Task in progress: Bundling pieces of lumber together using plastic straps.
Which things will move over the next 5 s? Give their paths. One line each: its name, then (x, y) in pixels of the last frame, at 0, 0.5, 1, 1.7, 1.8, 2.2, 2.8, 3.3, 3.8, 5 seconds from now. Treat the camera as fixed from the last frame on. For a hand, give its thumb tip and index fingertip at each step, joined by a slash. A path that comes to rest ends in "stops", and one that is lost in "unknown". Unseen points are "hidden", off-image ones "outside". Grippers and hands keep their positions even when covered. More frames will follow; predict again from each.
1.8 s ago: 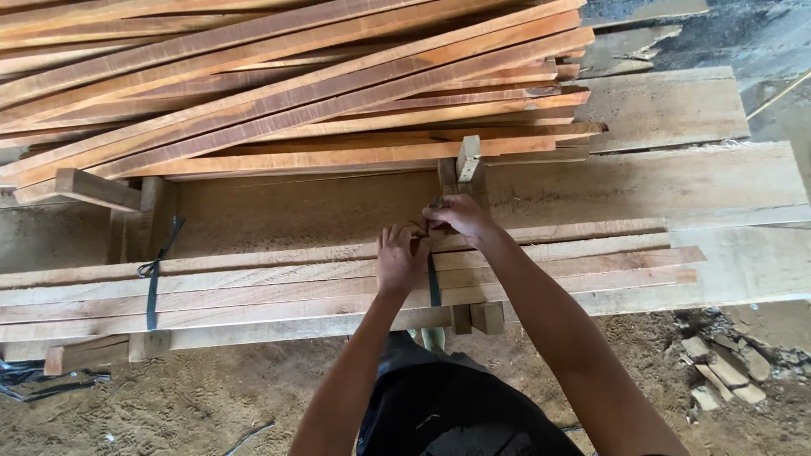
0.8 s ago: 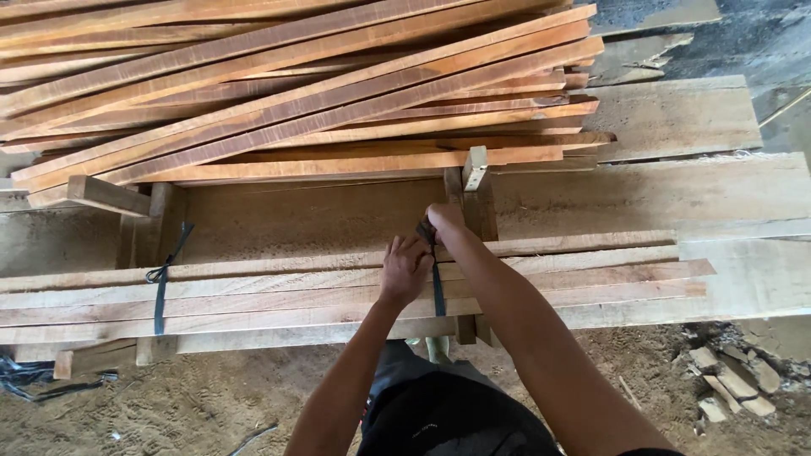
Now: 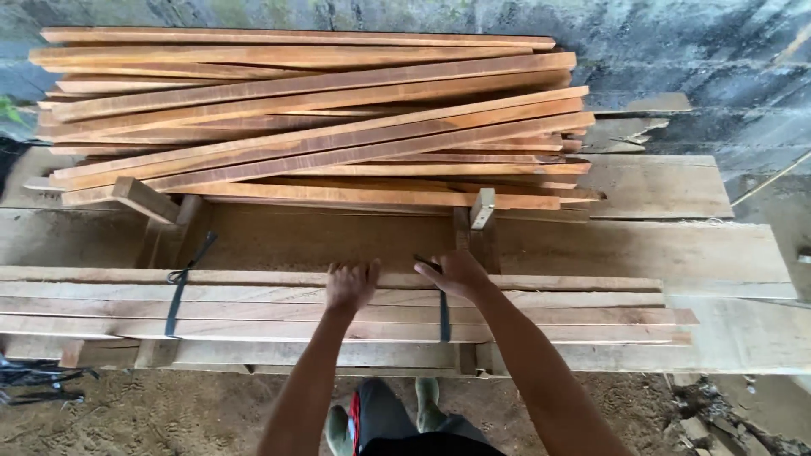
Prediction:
bundle of pale lumber strips: (327, 308) (330, 307) (306, 304) (311, 303) (309, 306) (301, 302) (318, 293) (306, 304) (315, 305) (315, 305)
left hand: (384, 263)/(368, 279) (363, 275)/(355, 274) (250, 286)/(244, 257) (273, 261)/(264, 260) (280, 265)/(277, 265) (264, 265)/(257, 274) (292, 262)/(289, 255) (314, 278)/(309, 268) (248, 288)/(244, 264) (244, 291)/(239, 268)
right hand: (420, 267)/(439, 279) (390, 273)/(400, 261) (388, 289)/(400, 258) (383, 271)/(401, 275) (382, 279)/(394, 287) (367, 273)/(389, 285) (377, 261)/(395, 259) (316, 275)/(328, 267) (390, 277)/(407, 273) (396, 274)/(404, 272)

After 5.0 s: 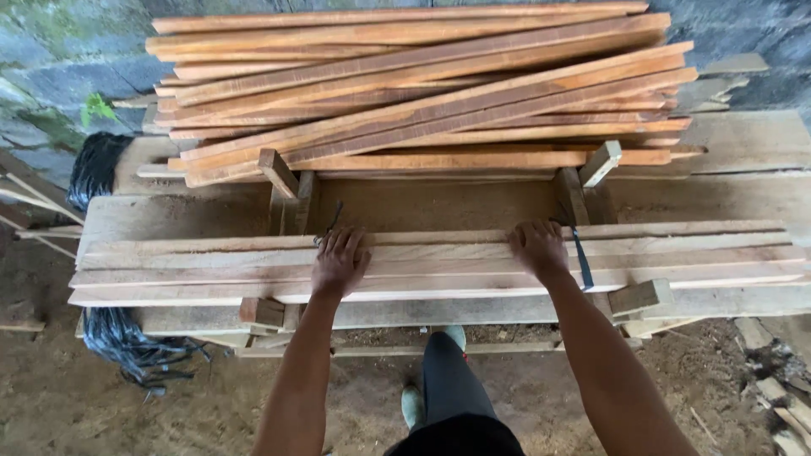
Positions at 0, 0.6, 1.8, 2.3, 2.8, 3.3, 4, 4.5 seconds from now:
left hand: (366, 255)/(361, 232) (367, 256)/(363, 233) (366, 258)/(364, 233) (367, 248)/(362, 223) (423, 253)/(417, 227) (422, 252)/(417, 227) (377, 247)/(369, 224) (372, 248)/(363, 226)
right hand: (512, 233)/(518, 233) (511, 233)/(518, 232) (512, 236)/(519, 233) (508, 232)/(516, 226) (442, 245)/(454, 227) (446, 247)/(459, 232) (509, 240)/(520, 229) (511, 241)/(524, 224)

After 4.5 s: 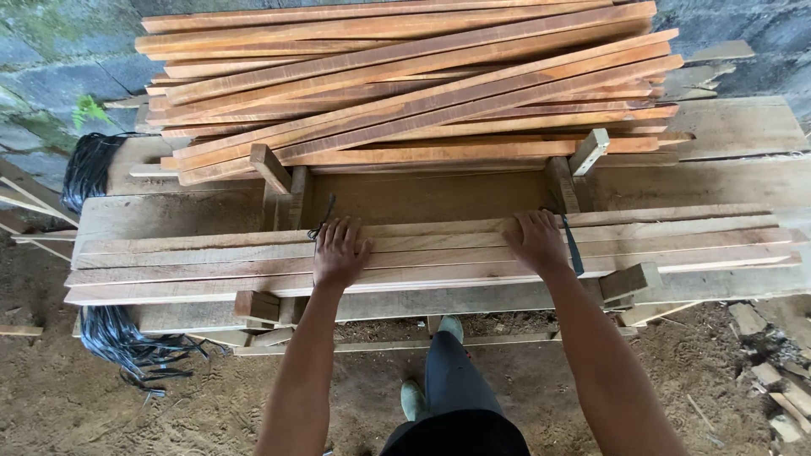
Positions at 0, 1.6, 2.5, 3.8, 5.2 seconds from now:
left hand: (367, 243)/(358, 222) (350, 223)/(342, 218) (380, 223)/(361, 216) (371, 254)/(360, 237) (354, 266)/(366, 221)
right hand: (505, 234)/(518, 217) (508, 209)/(512, 218) (514, 216)/(516, 222) (500, 239)/(511, 226) (530, 265)/(516, 215)

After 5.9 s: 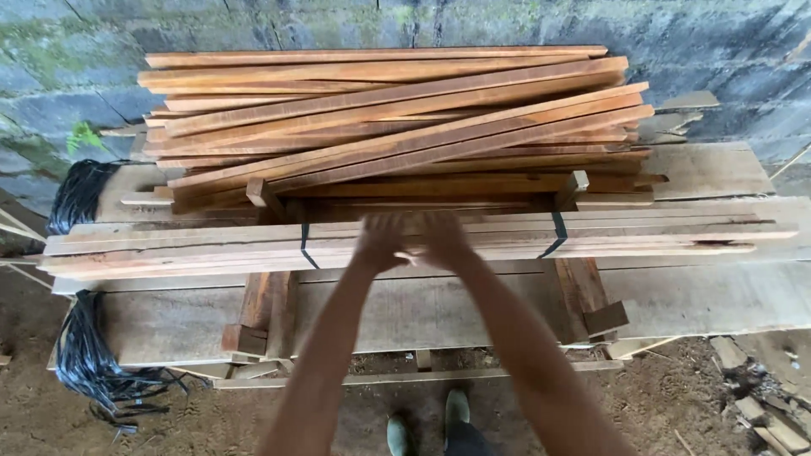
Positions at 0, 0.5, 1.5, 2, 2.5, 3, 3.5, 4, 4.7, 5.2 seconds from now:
bundle of pale lumber strips: (424, 241) (417, 235) (413, 230) (417, 228) (414, 235) (430, 234) (435, 229) stops
left hand: (404, 261)/(398, 212) (362, 247)/(336, 218) (364, 243)/(334, 213) (364, 243)/(334, 217) (421, 255)/(407, 213) (431, 254)/(418, 214) (421, 247)/(408, 208) (505, 245)/(489, 203) (527, 244)/(513, 206) (560, 226)/(544, 216)
right hand: (422, 256)/(423, 215) (486, 244)/(505, 211) (489, 244)/(512, 212) (488, 239)/(508, 208) (486, 245)/(506, 212) (496, 251)/(504, 213) (601, 237)/(614, 204) (594, 242)/(610, 209) (590, 239)/(608, 205) (584, 237)/(607, 204)

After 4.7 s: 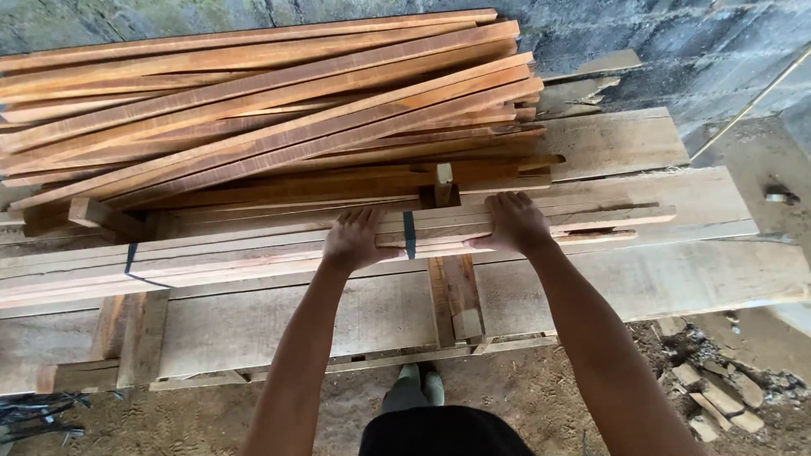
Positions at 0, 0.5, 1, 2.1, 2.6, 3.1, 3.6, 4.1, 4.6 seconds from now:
bundle of pale lumber strips: (289, 246) (289, 244) (296, 245) (305, 248) (313, 247) (313, 245) (316, 247) (308, 248) (310, 244)
left hand: (400, 254)/(382, 213) (434, 232)/(418, 222) (449, 242)/(448, 204) (454, 249)/(444, 210) (496, 220)/(481, 199) (478, 208)/(459, 223) (505, 240)/(485, 198) (484, 236)/(476, 206) (498, 239)/(472, 202)
right hand: (474, 242)/(490, 204) (466, 241)/(487, 204) (483, 246)/(480, 200) (554, 238)/(540, 197) (555, 237)/(542, 197) (554, 240)/(542, 196) (538, 237)/(546, 195) (538, 239)/(550, 204) (549, 238)/(543, 195)

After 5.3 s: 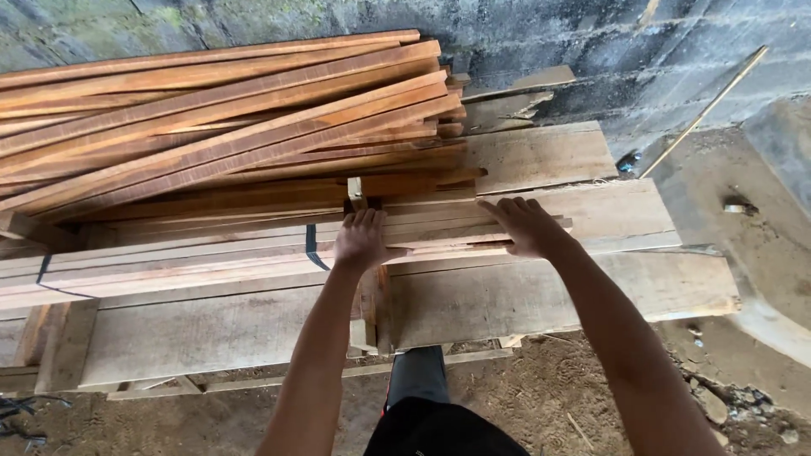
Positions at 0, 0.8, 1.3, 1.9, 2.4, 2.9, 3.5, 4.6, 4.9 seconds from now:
left hand: (407, 252)/(384, 218) (398, 238)/(386, 215) (402, 259)/(386, 215) (396, 258)/(383, 215) (388, 258)/(385, 214) (387, 256)/(383, 214) (386, 254)/(383, 211) (402, 252)/(401, 210) (404, 257)/(401, 210)
right hand: (511, 248)/(484, 204) (484, 248)/(488, 208) (483, 248)/(488, 210) (481, 244)/(490, 205) (482, 245)/(490, 206) (496, 251)/(492, 202) (513, 240)/(534, 218) (459, 250)/(466, 241) (456, 247)/(462, 236)

